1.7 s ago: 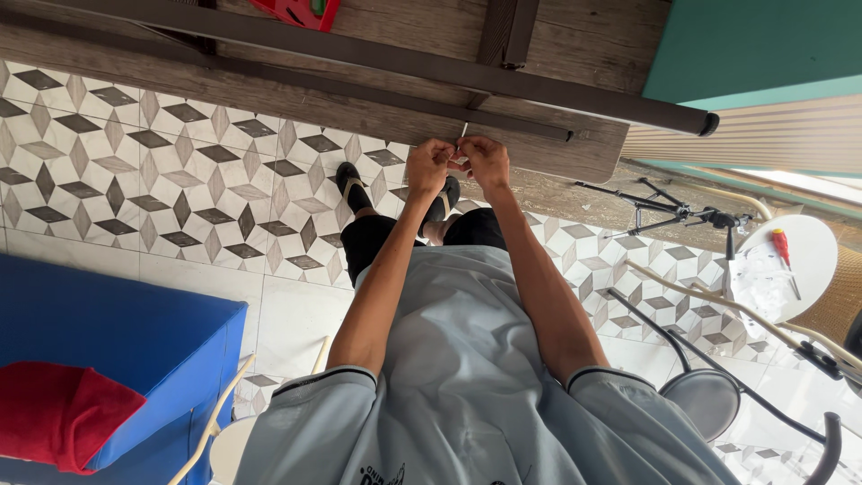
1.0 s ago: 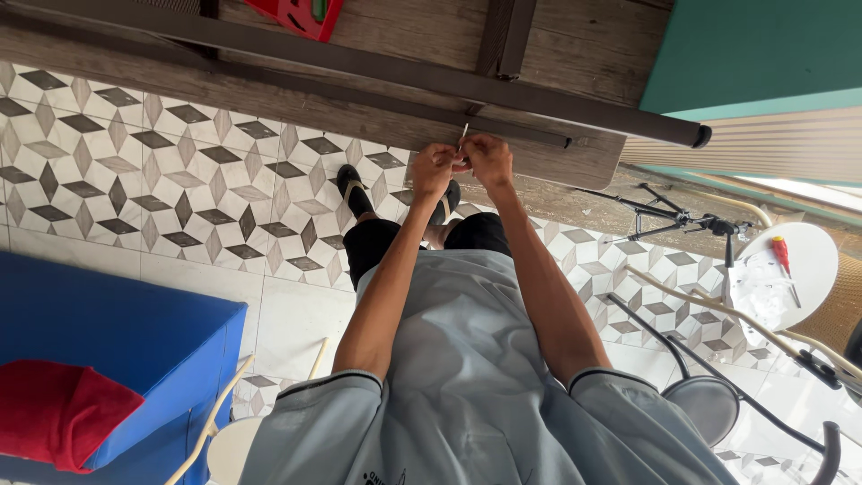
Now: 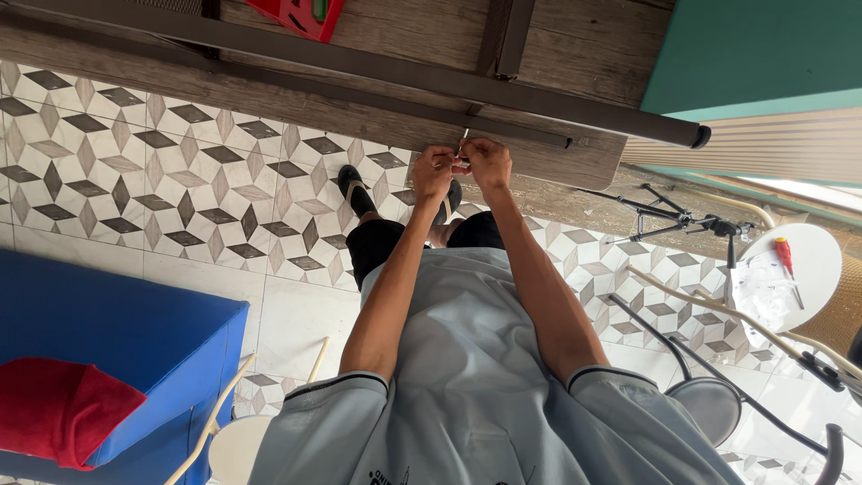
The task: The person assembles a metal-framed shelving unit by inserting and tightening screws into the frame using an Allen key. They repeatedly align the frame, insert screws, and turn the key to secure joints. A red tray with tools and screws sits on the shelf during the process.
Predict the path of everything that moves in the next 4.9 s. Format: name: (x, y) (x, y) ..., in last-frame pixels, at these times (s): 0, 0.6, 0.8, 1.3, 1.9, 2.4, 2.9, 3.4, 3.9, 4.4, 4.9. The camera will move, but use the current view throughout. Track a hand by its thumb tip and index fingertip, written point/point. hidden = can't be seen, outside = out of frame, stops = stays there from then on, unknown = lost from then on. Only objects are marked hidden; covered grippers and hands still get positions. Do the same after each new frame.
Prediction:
left hand: (450, 154)/(452, 152) (460, 163)/(453, 155) (458, 162)/(454, 156) (460, 152)/(459, 152) (461, 150)/(460, 155) (458, 151)/(460, 154) (458, 149)/(462, 151) (460, 149)/(464, 154) (466, 148)/(464, 159) stops
right hand: (465, 141)/(462, 145) (465, 143)/(461, 145) (465, 145)/(460, 147) (472, 140)/(470, 141) (481, 135)/(491, 121) (479, 137)/(488, 122) (480, 139)/(487, 122) (472, 164)/(459, 171) (471, 166)/(464, 169) (471, 169)/(469, 170) (472, 171)/(471, 178)

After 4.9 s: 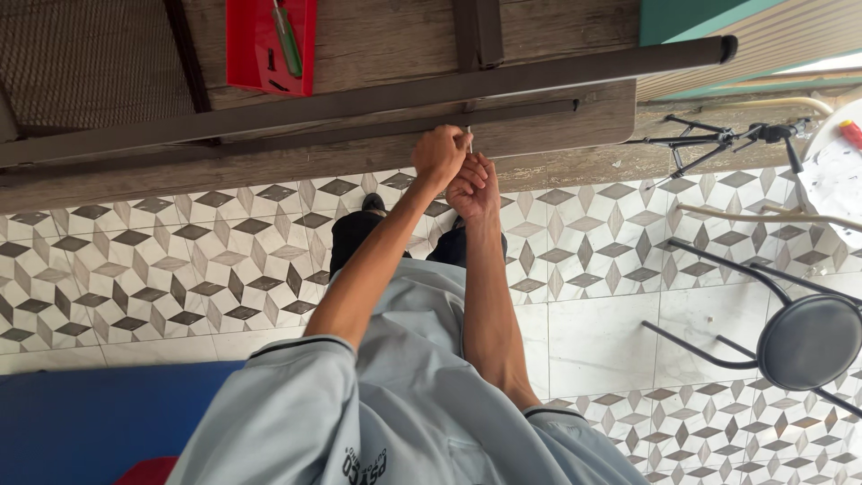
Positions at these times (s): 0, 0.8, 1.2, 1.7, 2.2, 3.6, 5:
left hand: (468, 134)/(462, 138) (462, 133)/(460, 117) (461, 132)/(457, 119) (496, 146)/(472, 110) (496, 149)/(480, 136) (479, 169)/(469, 143) (487, 162)/(478, 151)
right hand: (480, 154)/(481, 161) (484, 168)/(476, 167) (482, 167)/(466, 161) (484, 171)/(482, 170) (483, 160)/(469, 154) (484, 153)/(478, 161) (483, 171)/(467, 169)

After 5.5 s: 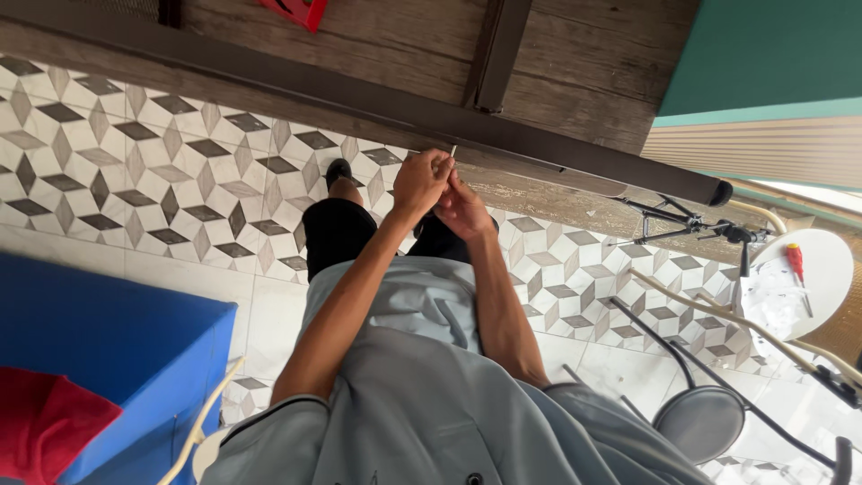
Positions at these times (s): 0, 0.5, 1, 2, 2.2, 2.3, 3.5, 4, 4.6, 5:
small silver Allen key: (453, 152) (449, 148) (445, 144) (427, 132) (429, 132) (430, 132) hidden hidden hidden hidden
left hand: (453, 161)/(448, 162) (445, 157)/(445, 153) (417, 158)/(424, 141) (375, 91)/(376, 83) (376, 87)/(374, 85) (374, 87)/(377, 84) (379, 94)/(387, 85) (468, 96)/(505, 77) (483, 105)/(521, 71) (484, 103)/(519, 70)
right hand: (458, 176)/(444, 182) (445, 178)/(438, 180) (449, 154)/(439, 152) (426, 130)/(417, 128) (428, 129)/(420, 128) (428, 130)/(420, 128) (427, 133)/(421, 135) (428, 126)/(420, 120) (435, 139)/(428, 133) (434, 133)/(429, 129)

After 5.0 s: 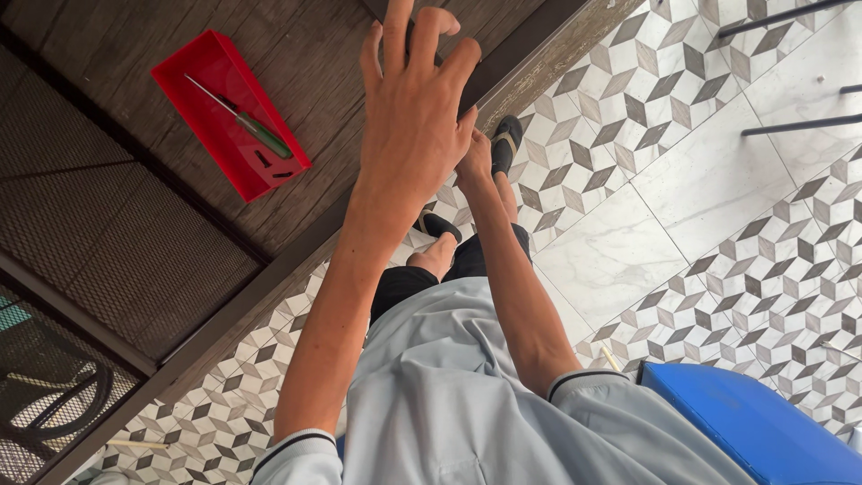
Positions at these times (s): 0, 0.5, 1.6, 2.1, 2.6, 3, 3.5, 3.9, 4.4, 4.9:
small silver Allen key: hidden hidden hidden hidden hidden (458, 133) (445, 143) (442, 142) (442, 137) (441, 145)
left hand: (472, 108)/(468, 64) (477, 106)/(473, 64) (485, 128)/(483, 90) (492, 129)/(488, 95) (485, 119)/(493, 78) (461, 197)/(469, 194) (431, 145)/(419, 127) (434, 142)/(425, 136) stops
right hand: (454, 123)/(447, 124) (459, 122)/(449, 129) (463, 140)/(453, 138) (461, 144)/(453, 143) (457, 146)/(450, 153) (450, 140)/(448, 143) (447, 148)/(437, 151) (444, 144)/(435, 150) stops

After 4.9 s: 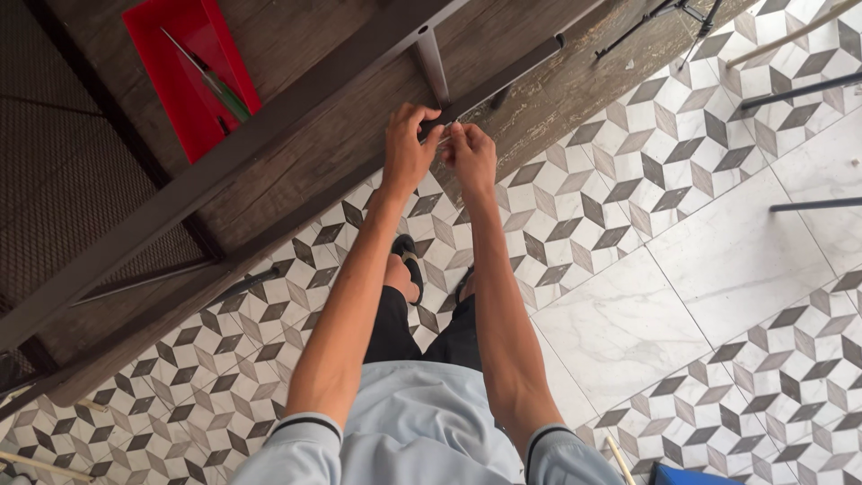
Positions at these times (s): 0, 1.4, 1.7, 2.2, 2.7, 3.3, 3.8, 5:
left hand: (441, 128)/(436, 114) (424, 154)/(437, 117) (425, 150)/(433, 114) (427, 146)/(433, 119) (423, 151)/(431, 116) (422, 149)/(430, 120) (442, 105)/(395, 55) (435, 77)/(433, 85)
right hand: (456, 121)/(446, 131) (474, 137)/(467, 140) (482, 116)/(475, 119) (470, 115)/(470, 122) (440, 153)/(448, 150) (477, 132)/(471, 128) (471, 131)/(464, 122) (469, 141)/(460, 127)

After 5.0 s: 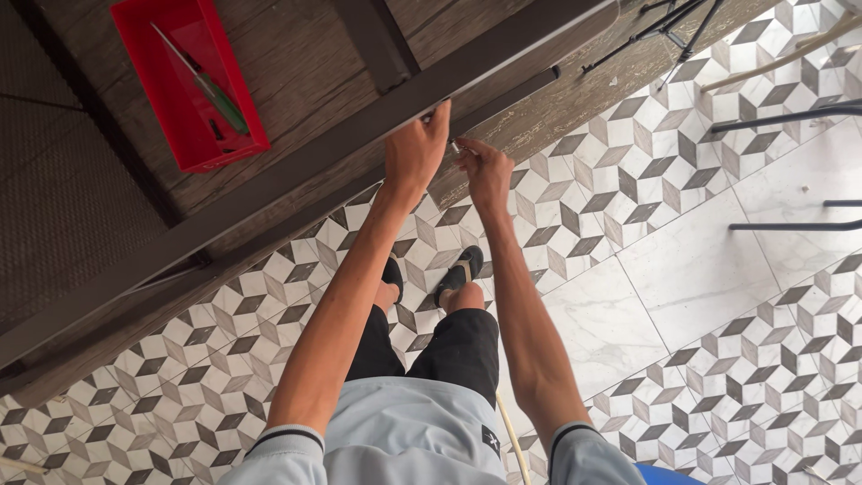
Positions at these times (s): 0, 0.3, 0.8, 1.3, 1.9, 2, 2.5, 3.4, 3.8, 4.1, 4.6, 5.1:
small silver Allen key: (457, 147) (459, 146) (459, 143) (464, 140) (466, 142) (466, 141) (466, 135) (469, 134) (465, 141) (467, 138) (473, 135) (475, 134)
left hand: (446, 96)/(443, 102) (440, 92)/(440, 107) (451, 90)/(448, 98) (455, 88)/(451, 94) (455, 83)/(453, 91) (455, 84)/(452, 94) (448, 85)/(446, 105) (447, 92)/(448, 104) (449, 96)/(450, 106) (450, 98)/(450, 110) (455, 109)/(454, 125) (455, 107)/(453, 121)
right hand: (469, 154)/(461, 140) (471, 140)/(468, 134) (465, 141)/(472, 133) (449, 154)/(454, 153) (449, 153)/(465, 150) (452, 155)/(464, 152) (467, 147)/(460, 146) (474, 132)/(477, 130) (463, 142)/(465, 134) (454, 156)/(453, 150) (476, 144)/(472, 136) (481, 133)/(483, 129)

